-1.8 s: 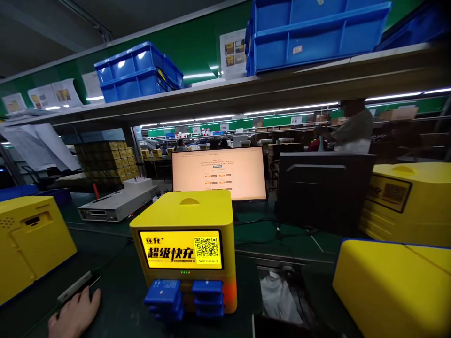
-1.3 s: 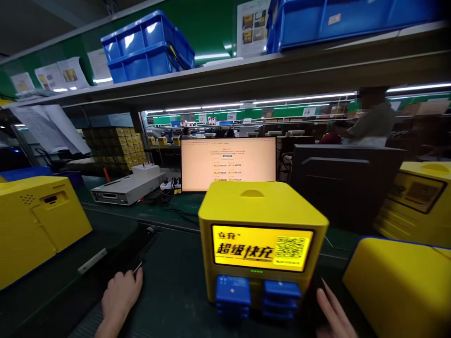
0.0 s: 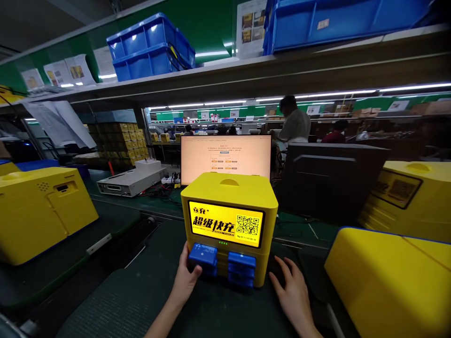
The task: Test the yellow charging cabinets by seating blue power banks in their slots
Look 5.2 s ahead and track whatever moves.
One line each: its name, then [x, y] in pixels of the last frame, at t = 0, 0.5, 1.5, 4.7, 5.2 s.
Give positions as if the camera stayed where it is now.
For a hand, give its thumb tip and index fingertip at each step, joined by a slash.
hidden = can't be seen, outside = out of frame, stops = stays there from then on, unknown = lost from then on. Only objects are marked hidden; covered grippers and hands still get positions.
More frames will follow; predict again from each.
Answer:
yellow charging cabinet with lit screen: [228, 225] [233, 228] hidden [183, 221] [183, 221]
blue power bank: [203, 254] [158, 239] stops
black computer mouse: [278, 270] [278, 270] hidden [267, 268] [264, 261]
dark green work pallet: [201, 308] [201, 308] [196, 298] [188, 301] [188, 301]
left hand: [200, 259]/[190, 241] [208, 271]/[189, 242] [151, 250]/[140, 259] unknown
right hand: [275, 270]/[278, 257] [250, 280]/[270, 257] unknown

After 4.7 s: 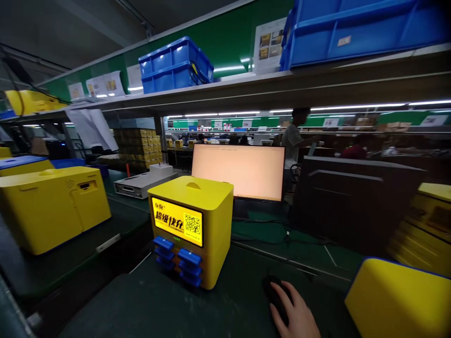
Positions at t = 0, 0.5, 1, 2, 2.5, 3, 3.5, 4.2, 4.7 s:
yellow charging cabinet with lit screen: [190, 228] [190, 228] [190, 228] [207, 235] stops
blue power bank: [163, 244] [163, 244] [163, 244] [163, 244] [163, 244] [163, 244] [181, 264] stops
right hand: [275, 301]/[271, 284] [271, 296]/[267, 278] [271, 295]/[267, 278] [281, 303]/[280, 287] stops

